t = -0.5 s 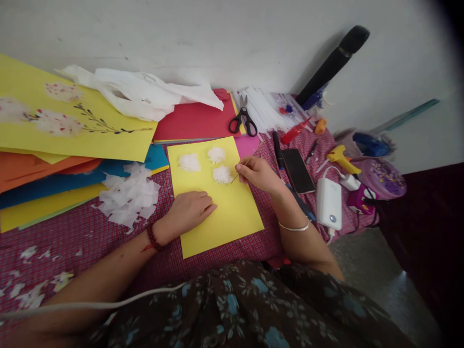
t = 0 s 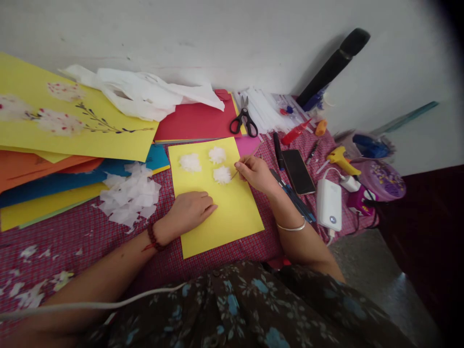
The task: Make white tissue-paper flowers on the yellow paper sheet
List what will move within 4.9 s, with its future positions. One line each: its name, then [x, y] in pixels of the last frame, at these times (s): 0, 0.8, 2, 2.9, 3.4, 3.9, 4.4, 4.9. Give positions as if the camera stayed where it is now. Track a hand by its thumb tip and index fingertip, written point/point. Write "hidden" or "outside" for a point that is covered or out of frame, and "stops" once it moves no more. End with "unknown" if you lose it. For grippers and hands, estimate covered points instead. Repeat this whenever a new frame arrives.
pile of white tissue squares: [129, 196] [129, 196] [129, 196] [140, 192] [132, 205] [130, 215] [130, 215] [135, 210]
left hand: [215, 206]/[205, 210] [215, 206]/[205, 211] [195, 221]/[194, 218] [153, 199]/[150, 201] [127, 191]/[129, 176] [119, 195]/[119, 194] [121, 232]/[91, 198] [110, 204]/[119, 195]
right hand: [233, 164]/[238, 171] [241, 156]/[242, 168] [235, 160]/[237, 168] [230, 159]/[235, 170] [231, 159]/[235, 170] stops

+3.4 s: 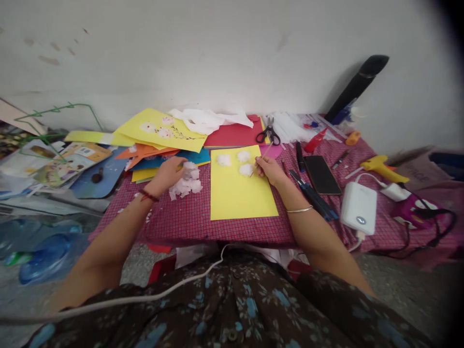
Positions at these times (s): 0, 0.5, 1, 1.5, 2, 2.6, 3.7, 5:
wooden pencil: [260, 159] [261, 161] [261, 163] [260, 162] [261, 160] [239, 156] [239, 166] [251, 162]
left hand: [186, 170]/[188, 164] [183, 170]/[182, 171] [179, 192]/[170, 171] [177, 174]/[181, 174] [232, 193]/[229, 195] [252, 204]/[244, 205] stops
right hand: [253, 156]/[256, 166] [252, 157]/[256, 166] [253, 159]/[256, 167] [253, 159]/[255, 167] [254, 158]/[256, 166] [232, 154]/[234, 159] [234, 165]/[231, 166] [242, 160]/[240, 164]

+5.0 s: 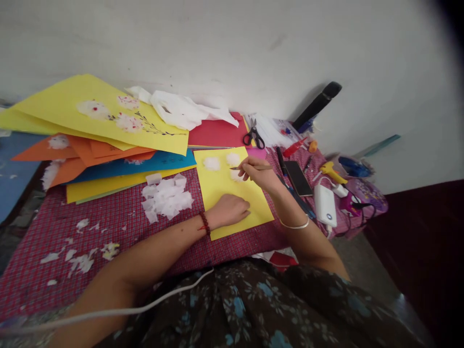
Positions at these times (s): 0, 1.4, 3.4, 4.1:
wooden pencil: [250, 168] [283, 205] [355, 169] hidden
yellow hot glue gun: [331, 171] [331, 171] [387, 150] [287, 203]
left hand: [249, 211]/[242, 212] [254, 217]/[238, 215] [251, 209]/[239, 210] [220, 224]/[219, 213]
right hand: [242, 167]/[239, 170] [275, 201]/[269, 201] [382, 149]/[363, 161] [284, 212]/[280, 211]

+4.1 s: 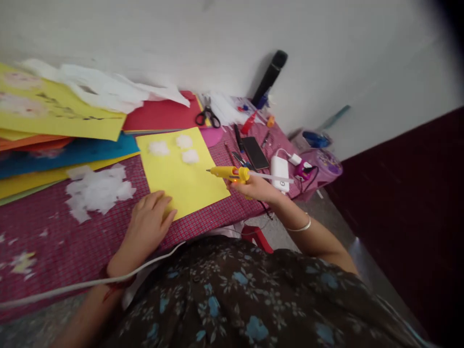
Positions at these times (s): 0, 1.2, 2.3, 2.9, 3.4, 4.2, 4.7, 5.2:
yellow hot glue gun: [232, 175] [188, 168] [192, 164] [191, 164] [193, 163] [189, 162] [191, 164] [194, 164]
left hand: [171, 210]/[170, 199] [163, 227]/[164, 222] stops
right hand: [230, 185]/[229, 185] [183, 175]/[183, 173] [187, 172]/[188, 171] [185, 173]/[188, 172] [184, 175]/[189, 172] [179, 173]/[192, 174] [183, 174]/[193, 173] [186, 173]/[192, 173]

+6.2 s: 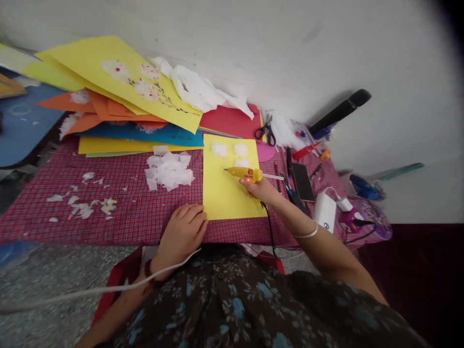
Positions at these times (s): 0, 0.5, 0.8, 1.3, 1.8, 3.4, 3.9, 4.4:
yellow hot glue gun: [246, 175] [248, 174] [247, 174] [244, 169] [308, 175] [333, 169] [330, 174] [330, 174]
right hand: [238, 179]/[241, 179] [239, 178]/[242, 179] [239, 179]/[242, 182] [235, 177]/[240, 177] [313, 176]/[297, 187] [328, 174]/[331, 175] [330, 175]/[337, 181] [319, 155]/[322, 157]

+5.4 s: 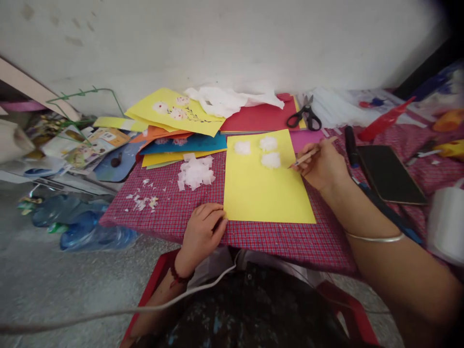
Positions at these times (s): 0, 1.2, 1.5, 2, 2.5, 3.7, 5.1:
wooden pencil: [312, 153] [308, 154] [307, 155] [302, 154] [301, 156] [302, 157] [292, 148]
small white tissue piece: hidden hidden hidden [191, 157] [182, 160] [178, 180] [263, 166]
left hand: [224, 221]/[227, 218] [175, 153]/[172, 156] [179, 153]/[177, 151] [190, 157]/[187, 158] [185, 161]/[176, 161] [174, 181]/[175, 185] [257, 165]/[255, 169]
right hand: [318, 139]/[308, 150] [309, 144]/[300, 151] [309, 142]/[300, 152] [308, 138]/[298, 151] [307, 137]/[299, 153] [302, 144]/[298, 155] [293, 148]/[285, 156]

